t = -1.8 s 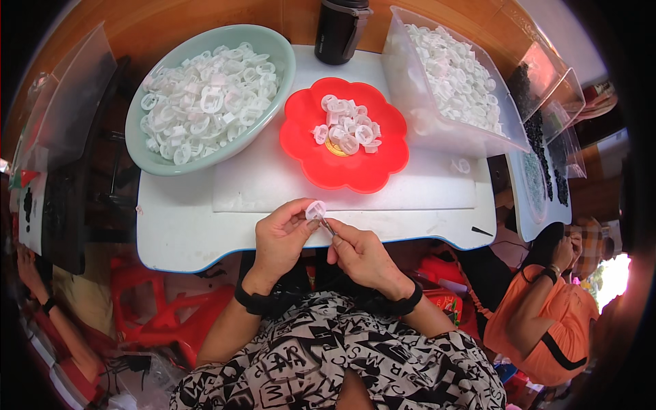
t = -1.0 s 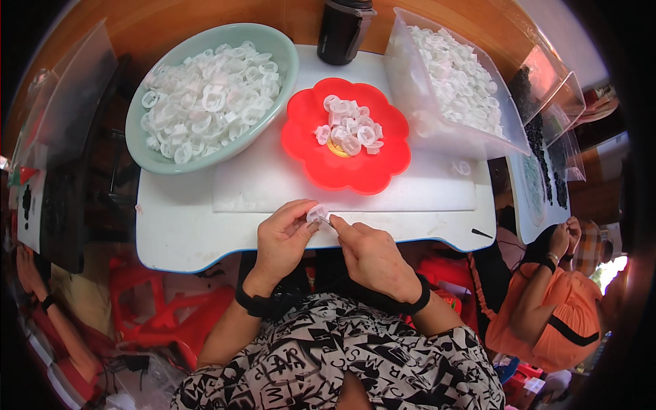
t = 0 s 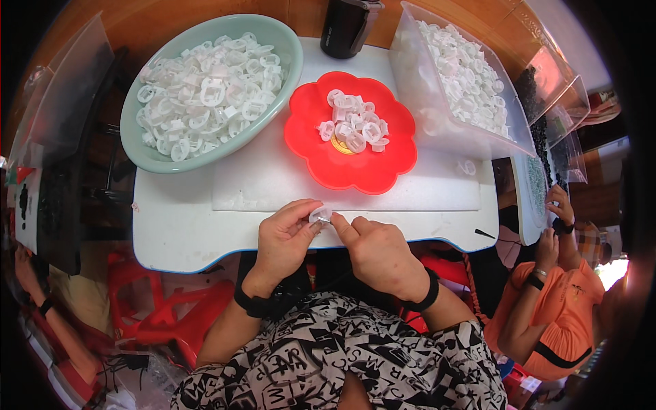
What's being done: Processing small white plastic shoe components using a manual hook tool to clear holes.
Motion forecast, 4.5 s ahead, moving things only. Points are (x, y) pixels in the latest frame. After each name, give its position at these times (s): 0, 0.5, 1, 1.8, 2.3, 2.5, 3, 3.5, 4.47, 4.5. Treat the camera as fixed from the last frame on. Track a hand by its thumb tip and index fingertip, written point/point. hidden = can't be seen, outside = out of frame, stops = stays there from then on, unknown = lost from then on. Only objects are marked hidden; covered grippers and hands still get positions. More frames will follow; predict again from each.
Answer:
white plastic ring component: (321, 216) (317, 215) (315, 215) (316, 215) (321, 217) (322, 218) (317, 213) (318, 215) (316, 207) (310, 197)
metal hook tool with dark handle: (330, 222) (328, 222) (329, 223) (332, 225) (330, 224) (328, 224) (333, 221) (329, 222) (366, 210) (368, 210)
left hand: (321, 225)/(322, 203) (319, 224)/(318, 201) (314, 222)/(313, 199) (317, 222)/(315, 202) (317, 224)/(321, 205) (317, 224)/(321, 205) (316, 221)/(315, 200) (317, 224)/(316, 204) (315, 216)/(310, 194) (311, 211)/(303, 187)
right hand: (356, 248)/(338, 216) (355, 249)/(343, 218) (346, 250)/(343, 230) (349, 254)/(346, 224) (347, 252)/(339, 221) (345, 254)/(340, 223) (348, 259)/(350, 231) (344, 250)/(344, 231) (373, 229)/(372, 214) (373, 228)/(373, 213)

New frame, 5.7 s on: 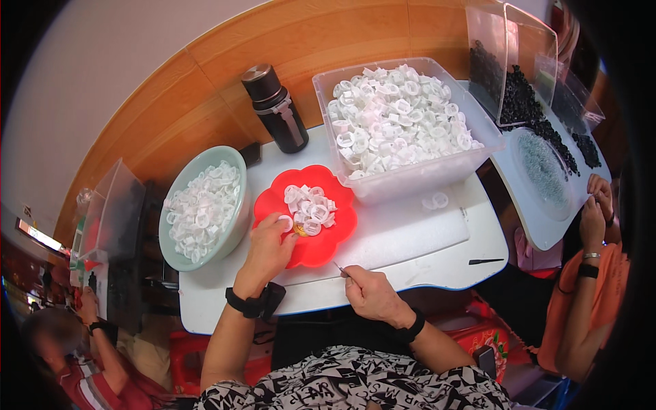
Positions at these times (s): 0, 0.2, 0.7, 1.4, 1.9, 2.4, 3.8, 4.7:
white plastic ring component: (285, 222) (277, 237) (268, 239) (280, 205) (288, 208) (297, 217) (287, 210) (289, 208)
metal hook tool with dark handle: (342, 272) (350, 269) (339, 230) (304, 204) (307, 200) (311, 208) (302, 216) (301, 209)
left hand: (296, 239)/(290, 225) (282, 249)/(278, 235) (279, 255)/(270, 234) (287, 219)/(280, 200) (291, 221)/(286, 203) (294, 224)/(290, 206) (290, 222)/(284, 201) (290, 218)/(286, 199)
right hand: (350, 282)/(346, 277) (348, 279)/(349, 275) (328, 234)/(330, 246) (297, 211)/(297, 212) (300, 211)/(303, 213) (303, 216)/(302, 208) (323, 226)/(293, 199) (324, 224)/(303, 204)

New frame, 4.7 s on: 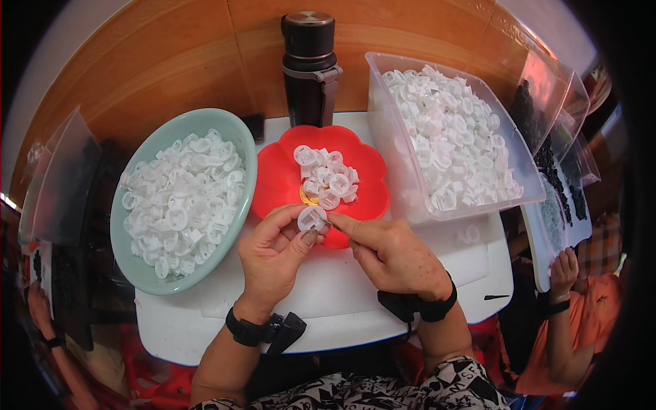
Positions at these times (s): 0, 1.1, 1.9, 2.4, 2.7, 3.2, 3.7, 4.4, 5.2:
metal hook tool with dark handle: (332, 224) (331, 226) (322, 229) (321, 233) (330, 222) (327, 229) stops
right hand: (360, 249)/(336, 218) (356, 252)/(333, 219) (345, 262)/(325, 223) (347, 264)/(326, 225) (361, 247)/(337, 214) (360, 248)/(333, 223) (361, 252)/(332, 223) (355, 262)/(330, 227) (356, 257)/(333, 224)

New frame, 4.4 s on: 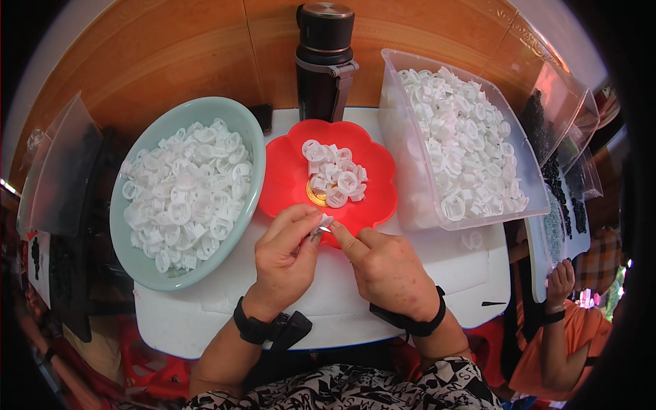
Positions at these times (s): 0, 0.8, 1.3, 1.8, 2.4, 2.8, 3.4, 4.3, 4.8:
metal hook tool with dark handle: (329, 231) (331, 227) (329, 228) (330, 230) (332, 233) (333, 233) (334, 234) (337, 233) (346, 218)
right hand: (359, 261)/(337, 225) (361, 257)/(340, 223) (360, 258)/(338, 223) (358, 263)/(338, 224) (356, 261)/(342, 227) (354, 261)/(340, 228) (356, 261)/(341, 225) (353, 260)/(342, 227) (359, 242)/(352, 212)

